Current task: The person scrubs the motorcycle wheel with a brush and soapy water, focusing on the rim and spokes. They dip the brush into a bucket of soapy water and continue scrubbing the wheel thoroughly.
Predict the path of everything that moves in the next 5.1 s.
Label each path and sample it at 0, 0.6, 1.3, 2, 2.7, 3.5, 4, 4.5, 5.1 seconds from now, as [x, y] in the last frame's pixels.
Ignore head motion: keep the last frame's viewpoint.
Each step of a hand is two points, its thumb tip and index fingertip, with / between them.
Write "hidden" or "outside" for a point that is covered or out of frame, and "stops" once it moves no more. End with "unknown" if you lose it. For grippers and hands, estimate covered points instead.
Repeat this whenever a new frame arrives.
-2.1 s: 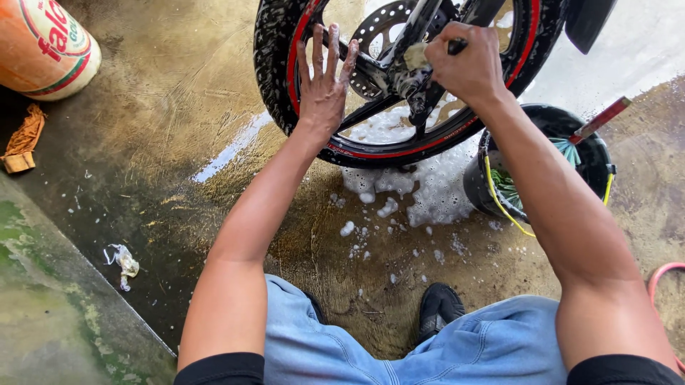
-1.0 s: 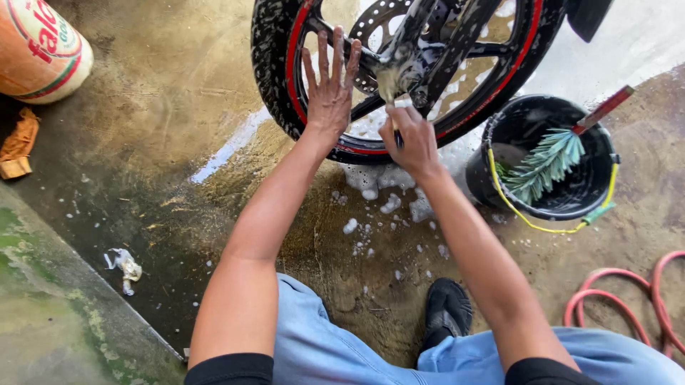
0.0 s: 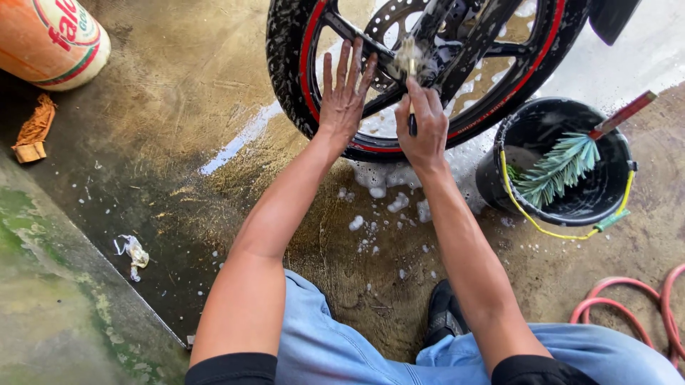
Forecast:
black-handled paintbrush: [411, 77] [397, 99] [390, 70] [381, 58] [400, 74] [359, 48] [369, 51] [359, 44] [358, 43]
black motorcycle wheel with red stripe: [426, 53] [421, 52] [433, 58] [434, 53] [435, 47] [433, 51] [436, 46] stops
left hand: [333, 91]/[376, 54] [332, 87]/[369, 51] [316, 85]/[355, 44] [309, 76]/[338, 36] [306, 76]/[330, 35] stops
right hand: [405, 102]/[406, 80] [396, 120]/[397, 103] [391, 80]/[388, 72] [383, 71]/[375, 61] [398, 85]/[392, 75] [364, 64]/[356, 50] [376, 68]/[368, 55] [363, 61]/[356, 50] [360, 59]/[353, 50]

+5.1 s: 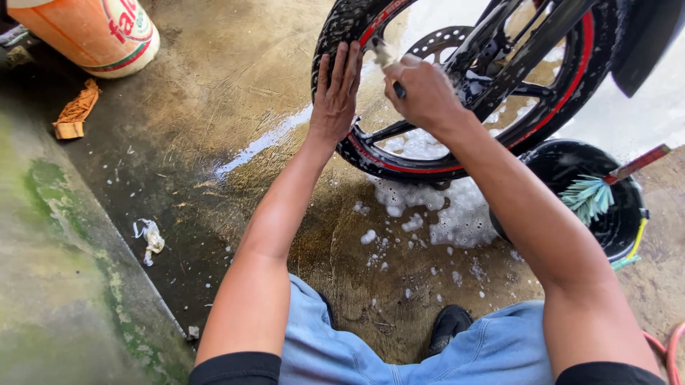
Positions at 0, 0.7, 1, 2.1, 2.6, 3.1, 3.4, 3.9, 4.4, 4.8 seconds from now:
black-handled paintbrush: [387, 64] [388, 71] [404, 85] [392, 72] [405, 79] [397, 73] [391, 52] [461, 47] [493, 42] [391, 74]
left hand: [338, 86]/[358, 51] [339, 88]/[356, 53] [337, 88]/[354, 53] [337, 87]/[356, 52] [339, 88]/[356, 53] [334, 87]/[354, 53] [339, 85]/[340, 46] stops
right hand: [387, 79]/[381, 70] [393, 84]/[390, 79] [404, 93]/[402, 91] [398, 89]/[390, 81] [406, 94]/[398, 83] [405, 84]/[401, 77] [391, 65]/[390, 68] [437, 38]/[434, 25] [467, 19]/[460, 8] [393, 90]/[384, 84]

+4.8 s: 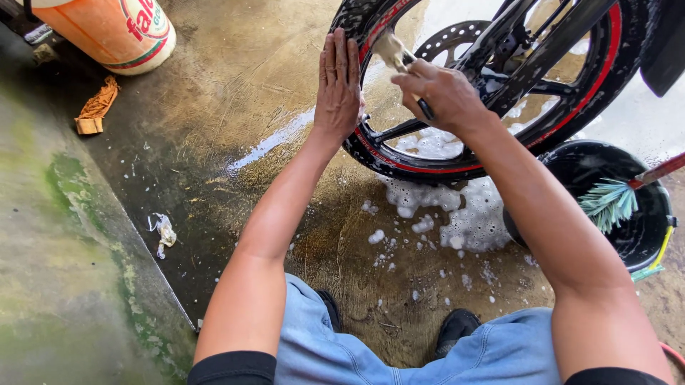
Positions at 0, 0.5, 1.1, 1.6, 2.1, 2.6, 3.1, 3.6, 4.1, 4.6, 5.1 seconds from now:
black-handled paintbrush: [402, 67] [414, 78] [415, 84] [422, 94] [430, 95] [406, 93] [441, 94] [420, 105] [420, 119] [424, 127] [422, 110]
black motorcycle wheel with red stripe: [484, 75] [477, 76] [468, 75] [465, 76] [463, 77] [459, 76] [454, 75] [454, 75] [456, 77] [455, 75] [461, 65]
left hand: [345, 84]/[350, 44] [341, 81]/[358, 44] [346, 87]/[376, 54] [345, 89]/[381, 56] [355, 91]/[389, 62] [366, 91]/[391, 64] [368, 96]/[402, 73] [377, 101]/[404, 77] [376, 100]/[407, 76] stops
right hand: [404, 84]/[395, 79] [416, 91]/[408, 78] [417, 97]/[414, 86] [422, 98]/[417, 88] [428, 100]/[424, 95] [413, 102]/[404, 88] [430, 108]/[434, 91] [411, 123]/[412, 103] [414, 133]/[417, 117] [417, 131]/[427, 113] [414, 127]/[422, 107]

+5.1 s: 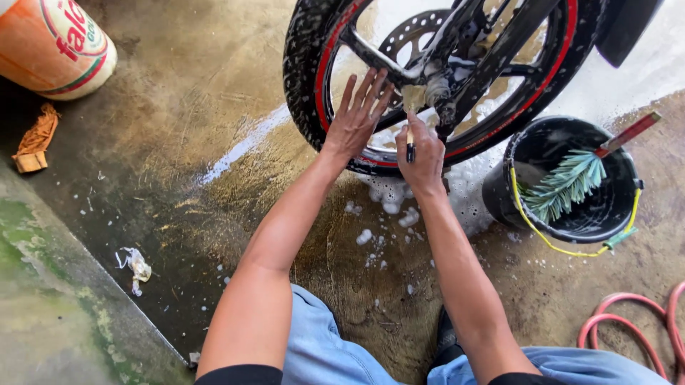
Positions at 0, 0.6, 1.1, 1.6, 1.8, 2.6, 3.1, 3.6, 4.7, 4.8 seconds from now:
black-handled paintbrush: [412, 115] [384, 71] [369, 73] [405, 97] [405, 76] [435, 46] [460, 32] [451, 51] [447, 60] [493, 32]
black motorcycle wheel with red stripe: [441, 66] [443, 69] [437, 73] [439, 75] [438, 69] [433, 72] [436, 70] [434, 71] stops
left hand: [360, 113]/[392, 86] [315, 89]/[329, 51] [332, 118]/[282, 92] [329, 111]/[278, 87] [319, 77]/[282, 30] [321, 72]/[290, 22] [319, 48]/outside [338, 102]/[368, 67] [338, 83]/[369, 37] [334, 77]/[353, 24]
right hand: [406, 133]/[411, 112] [385, 82]/[376, 70] [373, 86]/[360, 66] [400, 104]/[404, 99] [403, 86]/[401, 76] [425, 50]/[422, 41] [452, 42]/[451, 36] [446, 65]/[439, 65] [447, 69]/[438, 71] [471, 29]/[469, 27]

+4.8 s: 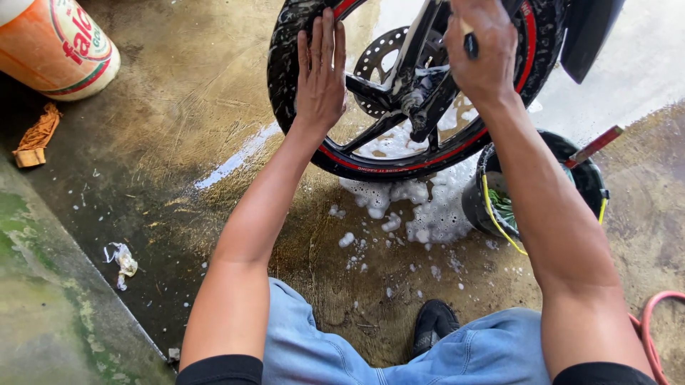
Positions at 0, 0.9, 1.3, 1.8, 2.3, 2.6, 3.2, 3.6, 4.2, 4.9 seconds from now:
black-handled paintbrush: [468, 32] [463, 33] [454, 31] [425, 16] [375, 44] [458, 9] [390, 29] [410, 18] [396, 22] [369, 42]
black motorcycle wheel with red stripe: [415, 75] [426, 70] [427, 70] [430, 69] stops
left hand: [322, 74]/[340, 24] [314, 72]/[323, 20] [319, 73]/[326, 17] [330, 77]/[326, 19] [328, 80]/[328, 21] [328, 80]/[327, 23] [321, 80]/[327, 28] [322, 84]/[328, 31] [316, 95]/[319, 45] [313, 95]/[314, 50]
right hand: [448, 30]/[444, 28] [440, 20]/[435, 7] [430, 27]/[424, 16] [420, 21]/[414, 11] [380, 49]/[371, 39] [448, 30]/[453, 10] [392, 44]/[389, 32] [411, 35]/[408, 27] [390, 50]/[384, 40] [365, 68]/[360, 62]

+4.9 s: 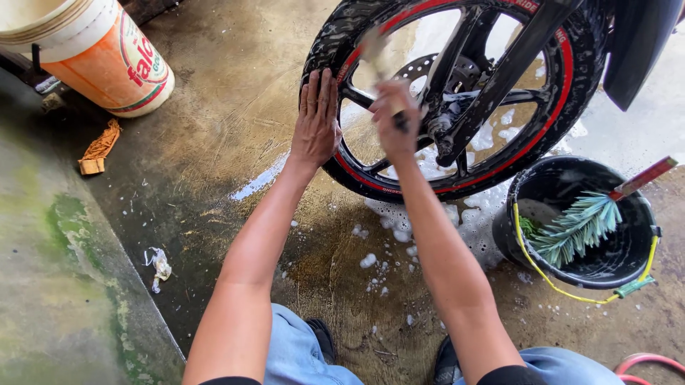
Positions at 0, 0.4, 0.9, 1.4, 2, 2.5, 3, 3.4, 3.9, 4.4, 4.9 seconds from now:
black-handled paintbrush: [383, 73] [379, 72] [360, 114] [368, 98] [371, 104] [377, 112] [375, 111] [382, 110] [399, 122] [402, 129] [413, 130]
left hand: [332, 120]/[333, 79] [335, 122]/[336, 80] [331, 122]/[335, 81] [328, 122]/[338, 85] [331, 125]/[342, 89] [332, 125]/[340, 90] [333, 124]/[342, 91] [333, 124]/[341, 91] [338, 125]/[346, 94] stops
right hand: [379, 97]/[374, 91] [380, 96]/[375, 92] [363, 122]/[353, 122] [361, 107]/[359, 111] [377, 118]/[369, 116] [376, 123]/[371, 123] [378, 122]/[374, 123] [381, 123]/[377, 121] [396, 129]/[391, 129] [401, 135]/[398, 133] [406, 133]/[401, 129]

